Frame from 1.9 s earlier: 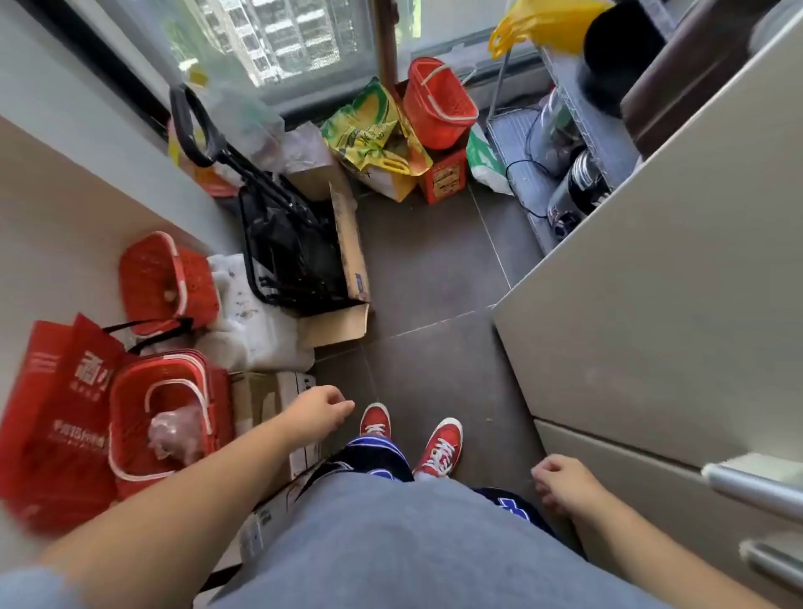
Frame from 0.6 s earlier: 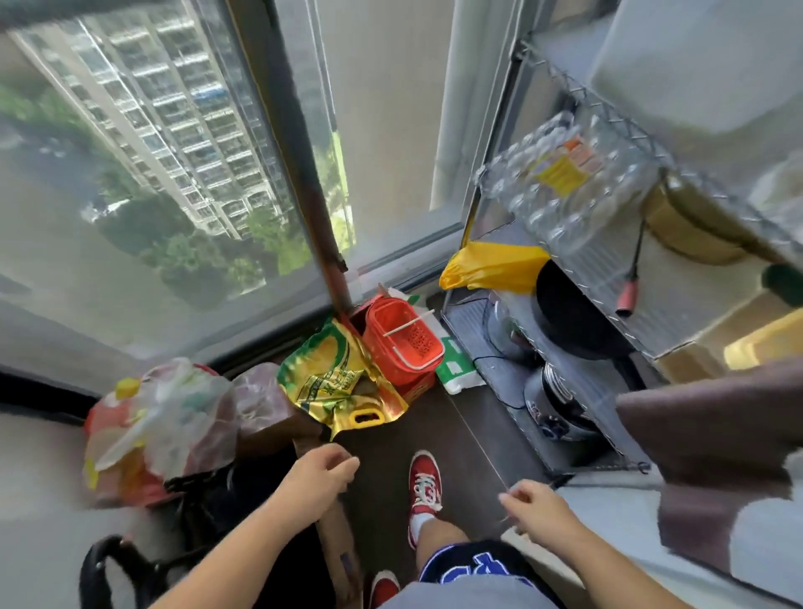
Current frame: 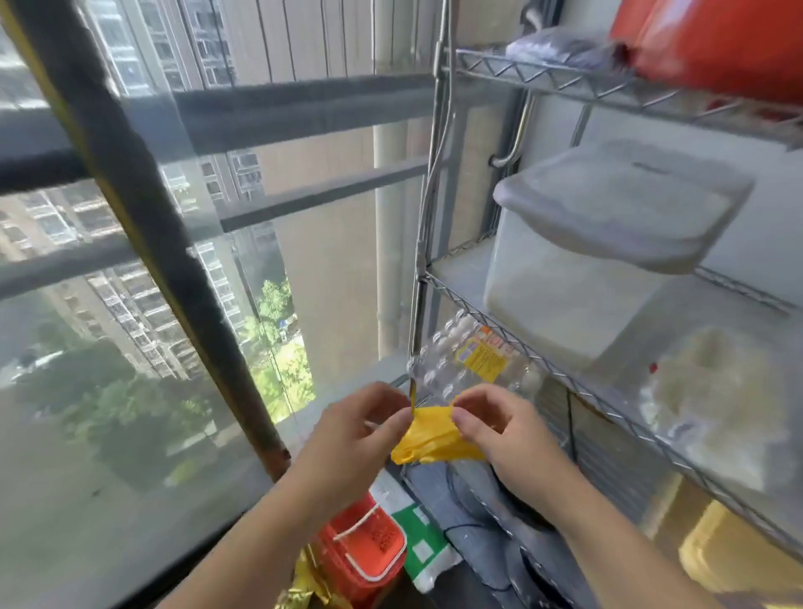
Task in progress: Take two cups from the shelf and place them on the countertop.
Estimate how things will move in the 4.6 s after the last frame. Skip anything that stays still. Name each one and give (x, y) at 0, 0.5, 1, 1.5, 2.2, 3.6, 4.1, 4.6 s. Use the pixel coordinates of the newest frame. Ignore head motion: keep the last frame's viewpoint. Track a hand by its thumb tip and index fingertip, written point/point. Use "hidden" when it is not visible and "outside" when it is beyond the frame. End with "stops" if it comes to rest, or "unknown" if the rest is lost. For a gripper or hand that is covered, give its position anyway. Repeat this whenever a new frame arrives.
small white cup with pale pattern: hidden outside outside outside outside (630, 393) outside hidden
left hand: (410, 411)/(415, 410) (514, 84)/(517, 67) outside outside outside (639, 428)/(700, 388) outside unknown
right hand: (452, 415)/(450, 409) (578, 82)/(585, 36) unknown

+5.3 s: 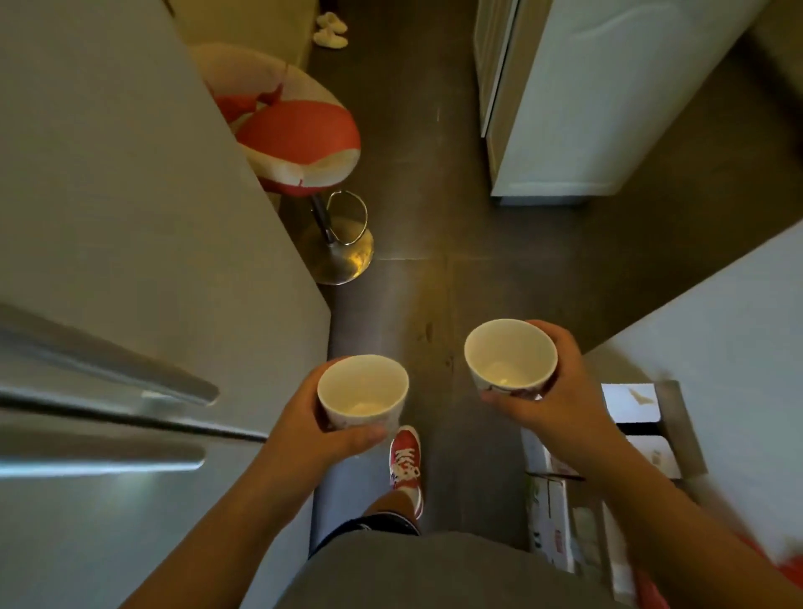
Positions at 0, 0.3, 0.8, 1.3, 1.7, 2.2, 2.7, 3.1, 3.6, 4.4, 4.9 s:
small white cup with pale pattern: (364, 398) (445, 262) (561, 149) (575, 62) outside outside outside outside outside outside outside
white Hello Kitty cup without handle: (511, 360) (572, 286) (674, 212) (675, 93) (721, 48) outside outside outside outside outside outside
left hand: (381, 431)/(356, 362) (458, 271)/(441, 233) (585, 145)/(568, 120) (593, 56)/(582, 37) outside outside outside outside outside outside outside
right hand: (486, 394)/(522, 324) (543, 303)/(587, 257) (638, 226)/(688, 190) (649, 104)/(693, 73) (684, 63)/(742, 30) outside outside outside outside outside outside

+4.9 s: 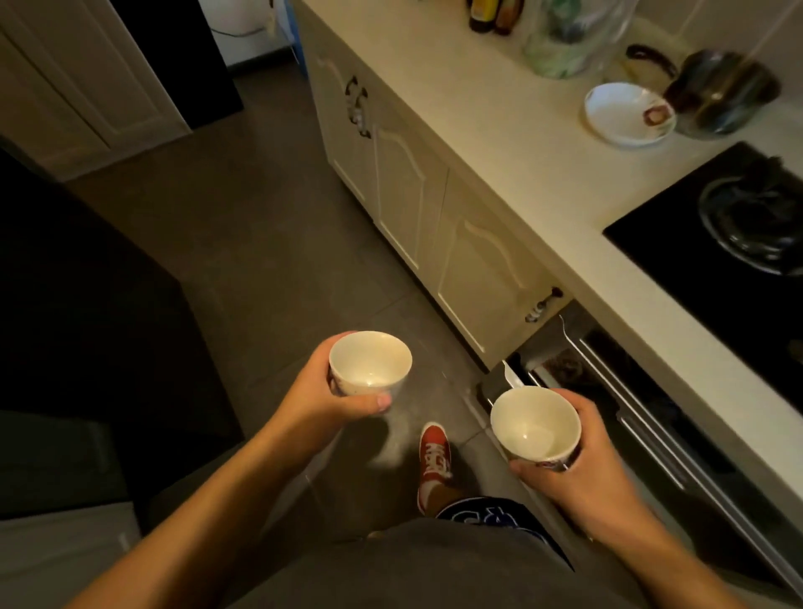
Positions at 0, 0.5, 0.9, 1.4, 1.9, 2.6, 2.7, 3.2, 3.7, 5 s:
small white cup with pale pattern: (370, 368) (276, 258) (193, 177) (250, 60) (281, 3) outside outside outside stops
white Hello Kitty cup without handle: (536, 428) (406, 243) (331, 170) (364, 118) (367, 43) (387, 5) (392, 9) (411, 16) (418, 15) (426, 27)
left hand: (391, 402)/(367, 337) (298, 272)/(263, 238) (209, 186)/(183, 159) (257, 65)/(247, 47) (286, 6)/outside outside outside outside outside (372, 12)/outside
right hand: (509, 476)/(547, 393) (387, 267)/(394, 201) (306, 184)/(309, 121) (333, 117)/(351, 66) (339, 30)/outside outside outside outside outside (396, 2)/outside

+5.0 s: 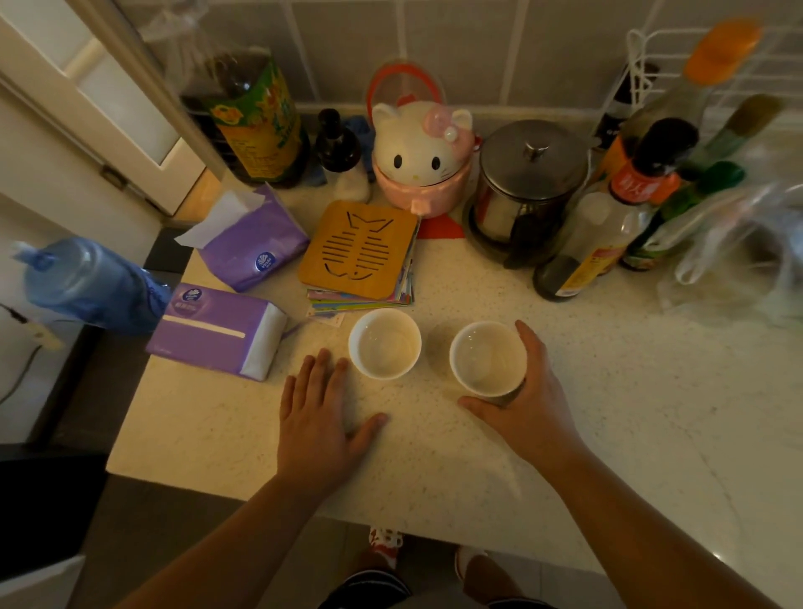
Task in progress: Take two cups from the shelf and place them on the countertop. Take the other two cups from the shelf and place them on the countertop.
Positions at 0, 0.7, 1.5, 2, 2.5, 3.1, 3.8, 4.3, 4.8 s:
left hand: (381, 411)/(341, 357) outside/(407, 596) outside outside outside outside outside unknown
right hand: (457, 404)/(515, 320) outside outside outside outside outside unknown

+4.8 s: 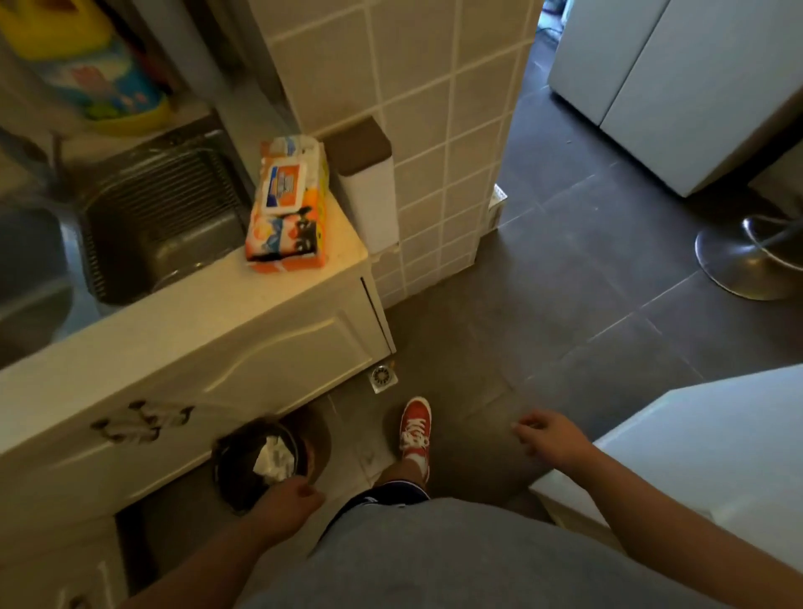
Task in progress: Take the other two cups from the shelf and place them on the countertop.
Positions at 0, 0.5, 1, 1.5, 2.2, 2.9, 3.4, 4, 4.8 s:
left hand: (320, 498)/(312, 508) (449, 288)/(442, 293) (508, 233)/(503, 235) (527, 181)/(524, 183) (636, 66)/(624, 76) (555, 54)/(553, 58) outside outside outside
right hand: (512, 428)/(515, 430) (615, 401)/(620, 414) (691, 313)/(694, 325) (705, 189)/(710, 198) (771, 131)/(778, 137) (656, 0)/(661, 4) outside outside outside

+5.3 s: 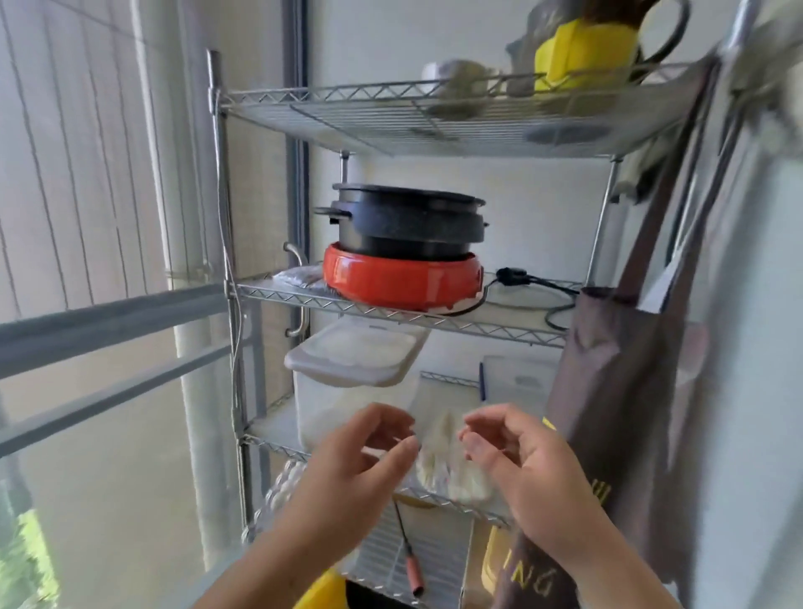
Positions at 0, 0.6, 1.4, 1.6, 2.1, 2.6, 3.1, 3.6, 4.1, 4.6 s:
white patterned mug with handle: (454, 85) (454, 85) (450, 83) (449, 82) (446, 80) (445, 74) (448, 16) (385, 288) (350, 548) outside
yellow mug with cartoon inside: (586, 59) (586, 59) (586, 59) (586, 59) (601, 31) (595, 13) outside (497, 296) (461, 561) outside
left hand: (415, 445)/(417, 432) (528, 153)/(528, 147) (501, 77)/(491, 77) (482, 80)/(480, 73) (428, 77)/(431, 76) (430, 52)/(434, 58) (408, 8)/(413, 8) (336, 288)/(333, 309) (301, 559)/(304, 596) outside
right hand: (466, 437)/(462, 419) (573, 123)/(572, 128) (563, 31)/(587, 22) (566, 45)/(572, 36) (593, 38)/(601, 29) (610, 9)/(614, 37) outside/(617, 17) (529, 303)/(528, 339) outside outside

